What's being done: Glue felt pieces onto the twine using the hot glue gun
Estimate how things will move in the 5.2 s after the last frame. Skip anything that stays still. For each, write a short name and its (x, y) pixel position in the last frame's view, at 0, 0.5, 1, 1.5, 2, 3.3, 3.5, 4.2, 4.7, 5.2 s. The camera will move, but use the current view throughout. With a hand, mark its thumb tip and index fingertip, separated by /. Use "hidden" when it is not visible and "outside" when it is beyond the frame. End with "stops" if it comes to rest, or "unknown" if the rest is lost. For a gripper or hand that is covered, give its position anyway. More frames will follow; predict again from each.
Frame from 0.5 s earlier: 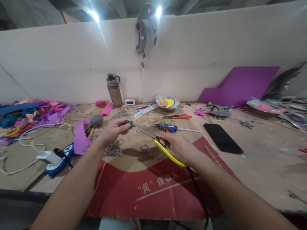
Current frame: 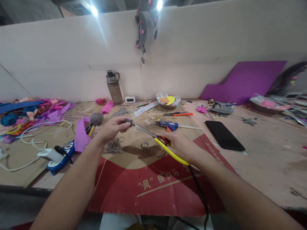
yellow-handled scissors: (159, 139) (160, 138) (160, 132) (160, 132) (159, 134) (159, 134) (159, 134) (161, 130) (159, 131) (158, 134)
left hand: (131, 124)/(131, 126) (131, 123)/(131, 125) (131, 119)/(134, 119) (131, 119)/(130, 111) (130, 118)/(128, 118) (134, 122)/(133, 124) (134, 122)/(132, 124) (133, 122)/(130, 122) (135, 120)/(135, 116) (132, 122)/(135, 116)
right hand: (160, 143)/(154, 140) (159, 142)/(156, 140) (161, 138)/(156, 135) (159, 140)/(154, 133) (159, 140)/(154, 129) (161, 136)/(159, 131) (162, 136)/(159, 131) (163, 136)/(158, 127) (160, 137)/(157, 126) (161, 139)/(157, 129)

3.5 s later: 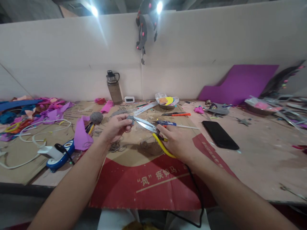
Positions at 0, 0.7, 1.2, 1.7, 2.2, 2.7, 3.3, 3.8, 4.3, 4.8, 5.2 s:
left hand: (134, 121)/(132, 123) (132, 121)/(130, 121) (134, 119)/(134, 115) (132, 120)/(134, 115) (133, 118)/(133, 114) (136, 122)/(135, 112) (134, 117)/(129, 121) (135, 118)/(132, 121) stops

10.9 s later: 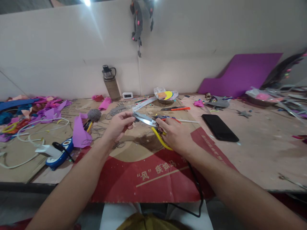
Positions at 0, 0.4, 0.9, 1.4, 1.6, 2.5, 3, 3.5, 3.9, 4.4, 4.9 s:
small gray felt star: (134, 116) (135, 117) (135, 118) (133, 115) (133, 115) (134, 112) (132, 112) (131, 110) (135, 115) stops
left hand: (136, 119)/(134, 116) (136, 119)/(134, 117) (135, 118)/(133, 117) (135, 118)/(131, 114) (136, 118)/(133, 117) (133, 115)/(133, 110) (132, 115)/(130, 109) (132, 114)/(129, 111) (138, 119)/(137, 117) (136, 120)/(136, 118) (133, 119)/(131, 119)

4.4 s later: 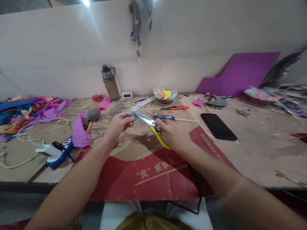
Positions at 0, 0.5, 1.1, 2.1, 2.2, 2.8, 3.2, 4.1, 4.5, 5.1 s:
left hand: (135, 119)/(135, 117) (132, 118)/(130, 118) (133, 118)/(130, 116) (135, 119)/(133, 118) (136, 120)/(134, 118) (134, 120)/(132, 118) (133, 119)/(130, 117) (135, 118)/(131, 108) (133, 116)/(129, 113) (132, 116)/(128, 112)

